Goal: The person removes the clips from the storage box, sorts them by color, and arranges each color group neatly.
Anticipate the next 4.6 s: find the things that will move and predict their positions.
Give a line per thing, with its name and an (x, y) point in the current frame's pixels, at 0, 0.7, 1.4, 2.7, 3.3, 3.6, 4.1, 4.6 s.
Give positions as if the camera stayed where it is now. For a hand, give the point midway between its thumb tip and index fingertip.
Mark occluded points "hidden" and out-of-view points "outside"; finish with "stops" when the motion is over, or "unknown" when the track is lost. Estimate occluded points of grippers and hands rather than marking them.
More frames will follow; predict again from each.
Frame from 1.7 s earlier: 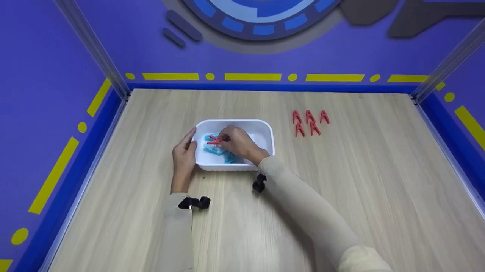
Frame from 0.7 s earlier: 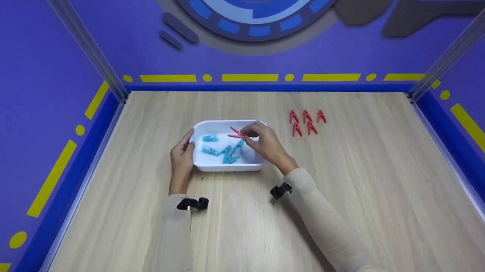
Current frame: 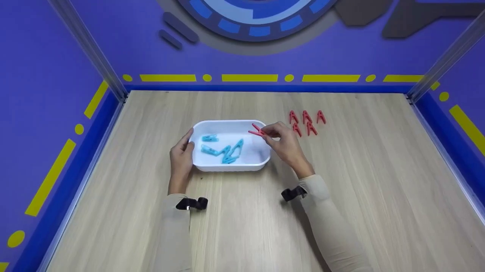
red clothespin: (258, 131) (266, 132) (292, 129) (318, 143) stops
right hand: (265, 137) (272, 137) (299, 134) (325, 147) (325, 144) stops

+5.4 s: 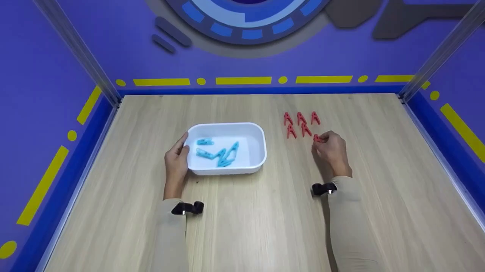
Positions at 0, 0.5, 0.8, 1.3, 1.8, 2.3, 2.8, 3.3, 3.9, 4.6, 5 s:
red clothespin: (318, 138) (321, 128) (320, 126) (319, 125) (317, 126) stops
right hand: (320, 144) (322, 134) (321, 130) (321, 129) (321, 130) (322, 131) (322, 127) (290, 119) (245, 136) (236, 145) (237, 149)

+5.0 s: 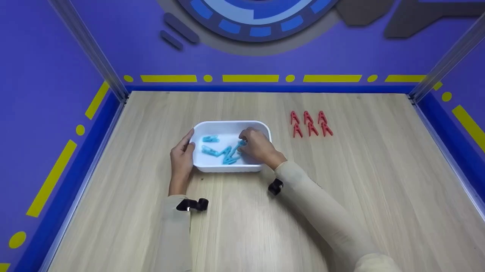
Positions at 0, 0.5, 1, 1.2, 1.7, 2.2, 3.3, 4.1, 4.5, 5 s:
teal clothespin: (241, 144) (239, 145) (238, 145) (239, 144) (239, 140) (238, 137) (283, 134) (300, 138) (301, 142) (301, 142)
right hand: (242, 147) (244, 146) (242, 145) (241, 148) (242, 144) (243, 142) (286, 139) (303, 143) (304, 146) (304, 147)

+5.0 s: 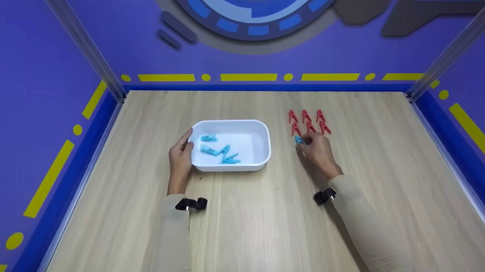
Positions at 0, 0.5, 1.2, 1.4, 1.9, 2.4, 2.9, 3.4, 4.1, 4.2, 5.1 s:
teal clothespin: (230, 159) (230, 159) (230, 159) (230, 159) (230, 159) (230, 159) (229, 159) (231, 158) (233, 154) (233, 155) (241, 144)
right hand: (303, 145) (301, 144) (291, 136) (276, 135) (246, 148) (234, 154) (234, 155) (238, 155) (239, 157) (241, 157) (248, 149)

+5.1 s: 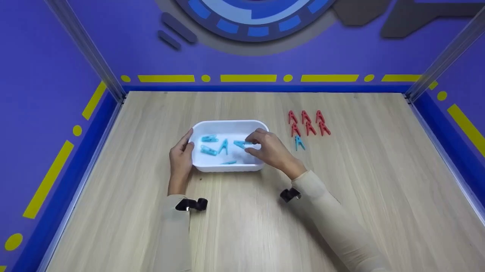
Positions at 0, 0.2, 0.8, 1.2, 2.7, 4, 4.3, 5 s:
teal clothespin: (241, 144) (249, 140) (276, 132) (295, 131) (316, 141) stops
right hand: (248, 149) (256, 145) (282, 139) (300, 138) (322, 148) (319, 145) (314, 137) (280, 129)

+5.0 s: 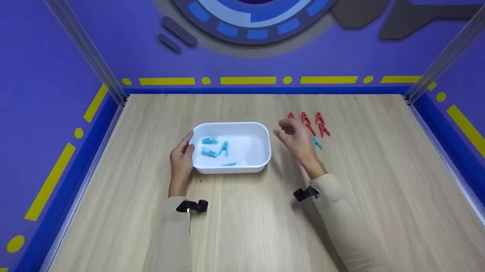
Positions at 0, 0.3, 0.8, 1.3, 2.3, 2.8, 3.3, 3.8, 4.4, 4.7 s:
teal clothespin: (224, 149) (224, 149) (224, 149) (224, 149) (224, 147) (224, 148) (226, 147) (226, 141) (241, 137) (257, 134)
right hand: (280, 131) (262, 135) (245, 141) (236, 144) (228, 150) (231, 148) (231, 152) (231, 147) (246, 144) (261, 141)

